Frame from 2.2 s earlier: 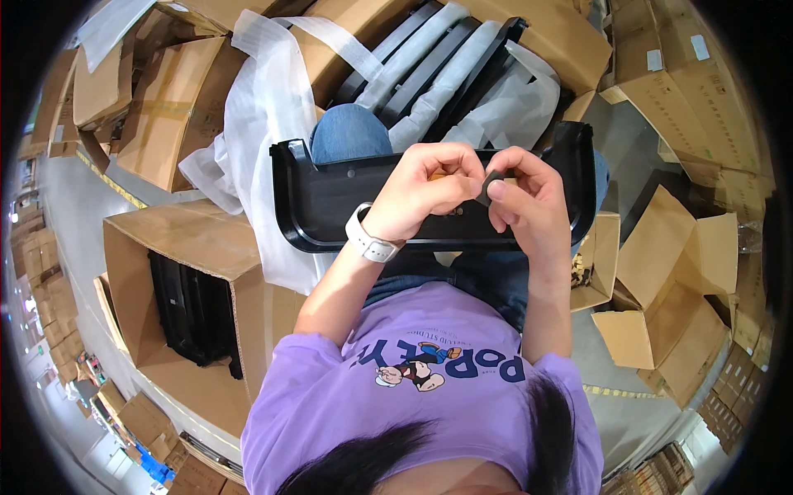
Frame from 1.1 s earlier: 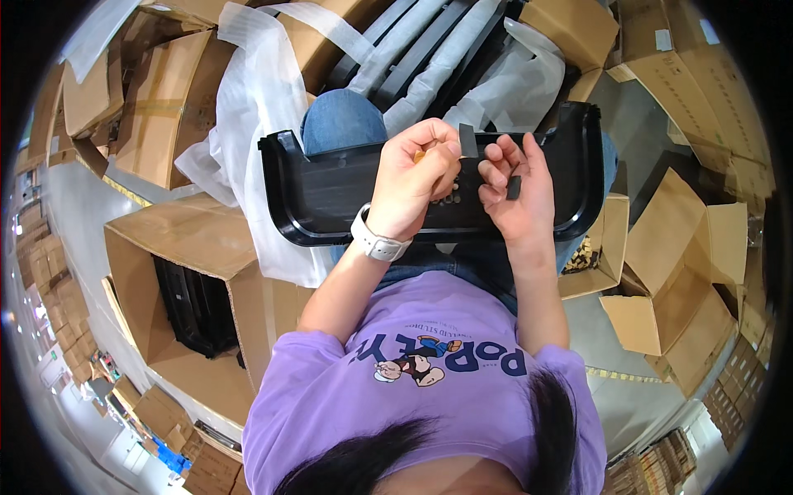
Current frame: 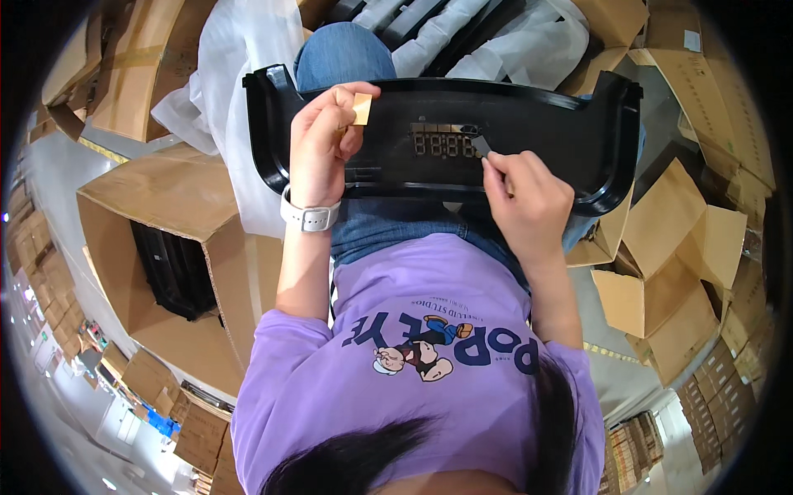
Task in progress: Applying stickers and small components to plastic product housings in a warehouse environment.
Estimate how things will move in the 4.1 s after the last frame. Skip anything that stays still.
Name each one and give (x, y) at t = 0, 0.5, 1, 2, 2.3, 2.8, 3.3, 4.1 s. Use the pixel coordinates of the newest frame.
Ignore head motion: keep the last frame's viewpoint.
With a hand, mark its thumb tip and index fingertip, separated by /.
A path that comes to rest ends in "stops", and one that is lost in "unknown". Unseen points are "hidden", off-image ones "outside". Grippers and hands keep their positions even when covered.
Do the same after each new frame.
black plastic housing: (444, 140) (444, 140) (444, 140) (444, 140) (444, 140) (444, 140) (444, 140) (211, 90)
left hand: (352, 109)/(355, 116) (359, 112)/(355, 119) (355, 110)/(351, 119) (346, 109)/(348, 119) (350, 108)/(351, 117) (356, 102)/(355, 115) (392, 81)/(416, 94) (131, 121)/(116, 121)
right hand: (492, 162)/(501, 166) (485, 156)/(495, 167) (486, 159)/(495, 165) (488, 135)/(498, 133) (489, 136)/(498, 137) (481, 131)/(503, 137) (516, 147)/(531, 155) (650, 160)/(634, 173)

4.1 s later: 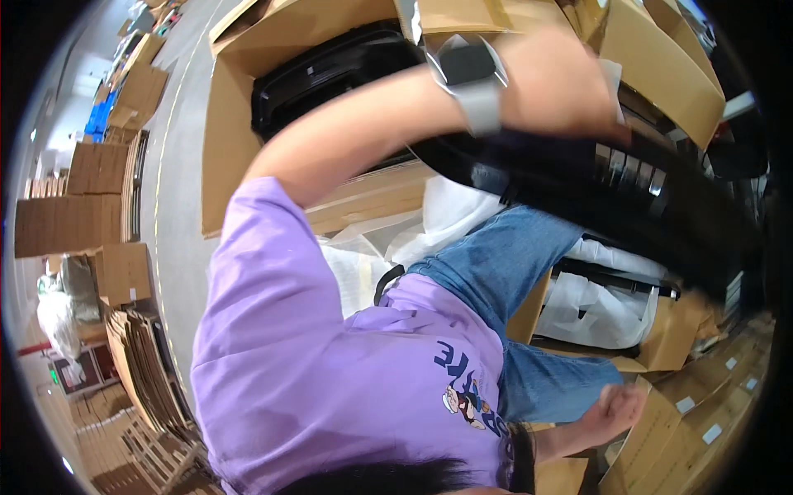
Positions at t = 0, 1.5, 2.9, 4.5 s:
black plastic housing: (613, 186) (358, 161) hidden (367, 128)
black plastic housing: hidden hidden (623, 269) (525, 329)
left hand: (604, 132)/(586, 97) (321, 163)/(307, 154) (615, 260)/(611, 256) (619, 356)/(629, 351)
right hand: (636, 396)/(622, 399) (581, 281)/(576, 287) (620, 329)/(610, 330) (642, 359)/(644, 344)

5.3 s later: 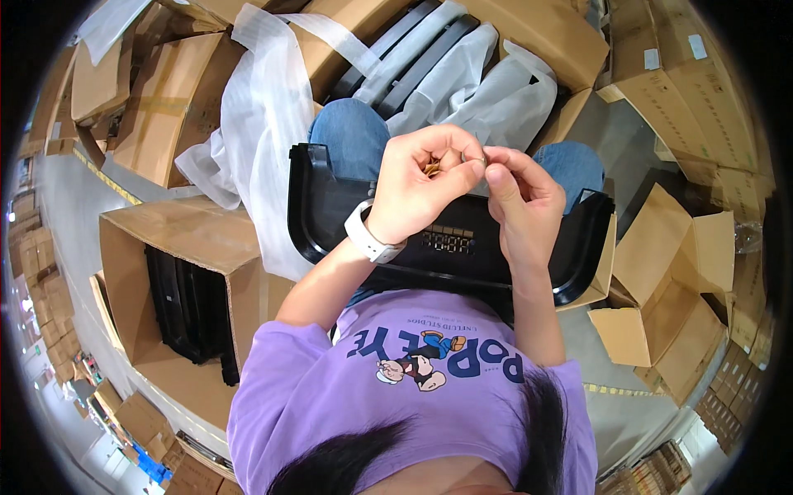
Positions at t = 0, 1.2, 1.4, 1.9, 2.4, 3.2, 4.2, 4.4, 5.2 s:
black plastic housing: (446, 239) (446, 239) (446, 239) (446, 239) (446, 239) (442, 242) (184, 325) (192, 325) (246, 303)
small dark gray sticker: (484, 161) (483, 254) (483, 253) (484, 252) (483, 250) (175, 338) (175, 338) (175, 338) hidden
bunch of yellow sticker backing papers: (432, 168) (384, 200) (388, 202) (387, 204) (386, 204) hidden hidden hidden hidden
left hand: (479, 169)/(478, 166) (389, 182)/(388, 187) (393, 182)/(393, 189) (395, 186)/(393, 191) (394, 181)/(393, 188) (422, 206)/(405, 189) (173, 355)/(179, 367) (182, 357)/(188, 368) (247, 330)/(237, 337)
right hand: (487, 170)/(487, 157) (476, 261)/(482, 265) (476, 260)/(482, 266) (477, 260)/(482, 264) (476, 264)/(480, 262) (494, 273)/(492, 266) (419, 200)/(419, 196) (406, 205)/(408, 202) (410, 221)/(411, 218)

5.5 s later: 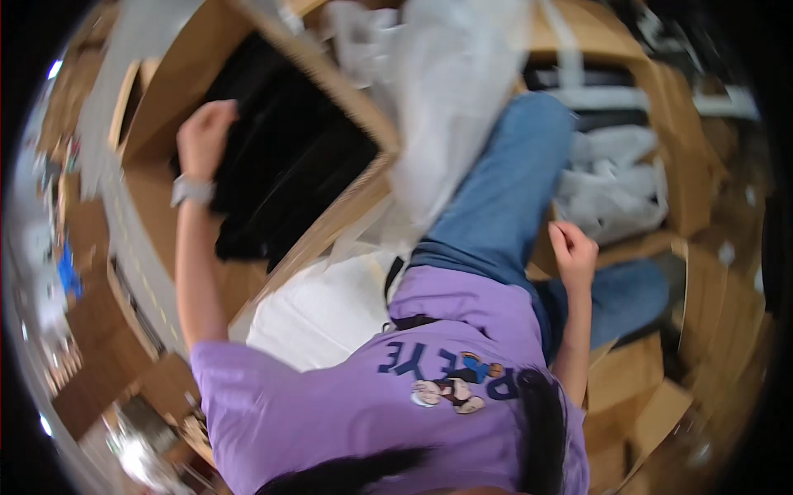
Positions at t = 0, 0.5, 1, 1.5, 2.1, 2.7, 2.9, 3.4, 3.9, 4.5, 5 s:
black plastic housing: (607, 119) (607, 119) (601, 129) (684, 161) (574, 263) (581, 264) stops
small dark gray sticker: hidden hidden hidden (646, 289) (663, 346) (657, 310) (655, 305) (649, 300) (644, 294) (636, 286) (635, 272)
bunch of yellow sticker backing papers: hidden hidden hidden hidden hidden (635, 282) (635, 276) (629, 272) (623, 271) (617, 265) (599, 247)
left hand: (229, 103)/(231, 107) (603, 123)/(592, 117) (594, 141)/(584, 120) (669, 180)/(666, 152) (541, 290)/(547, 277) (645, 308)/(650, 305) (645, 304)/(649, 302) (641, 302)/(643, 298) (638, 294)/(638, 291) (628, 281)/(630, 281) (624, 274)/(625, 272)
right hand: (557, 227)/(557, 226) (606, 228)/(605, 226) (618, 239)/(617, 239) (649, 283)/(659, 277) (684, 336)/(697, 322) (679, 296)/(691, 269) (674, 286)/(683, 260) (669, 280)/(672, 262) (664, 276)/(664, 260) (658, 268)/(656, 257) (639, 279)/(635, 268)

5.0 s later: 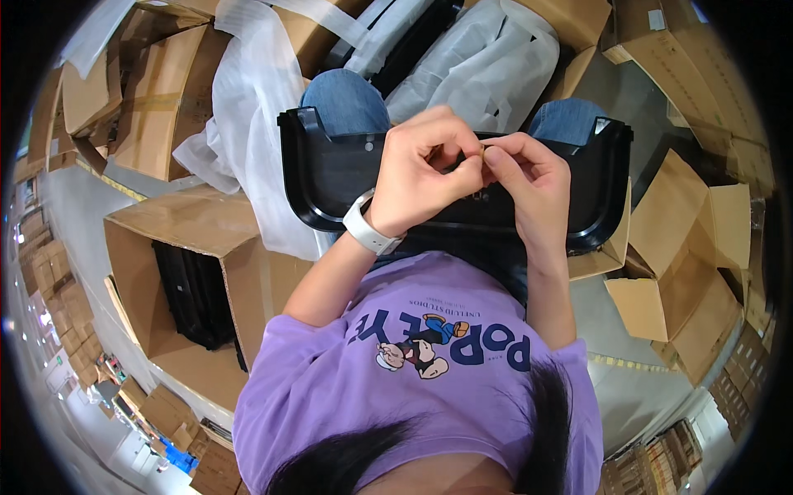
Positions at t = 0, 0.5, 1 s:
small dark gray sticker: (483, 147) (498, 189) (486, 184)
bunch of yellow sticker backing papers: (415, 168) (377, 176) hidden
left hand: (473, 161)/(469, 159) (376, 162)/(367, 167) (408, 148)/(388, 170)
right hand: (492, 151)/(482, 142) (502, 202)/(505, 198) (489, 198)/(496, 200)

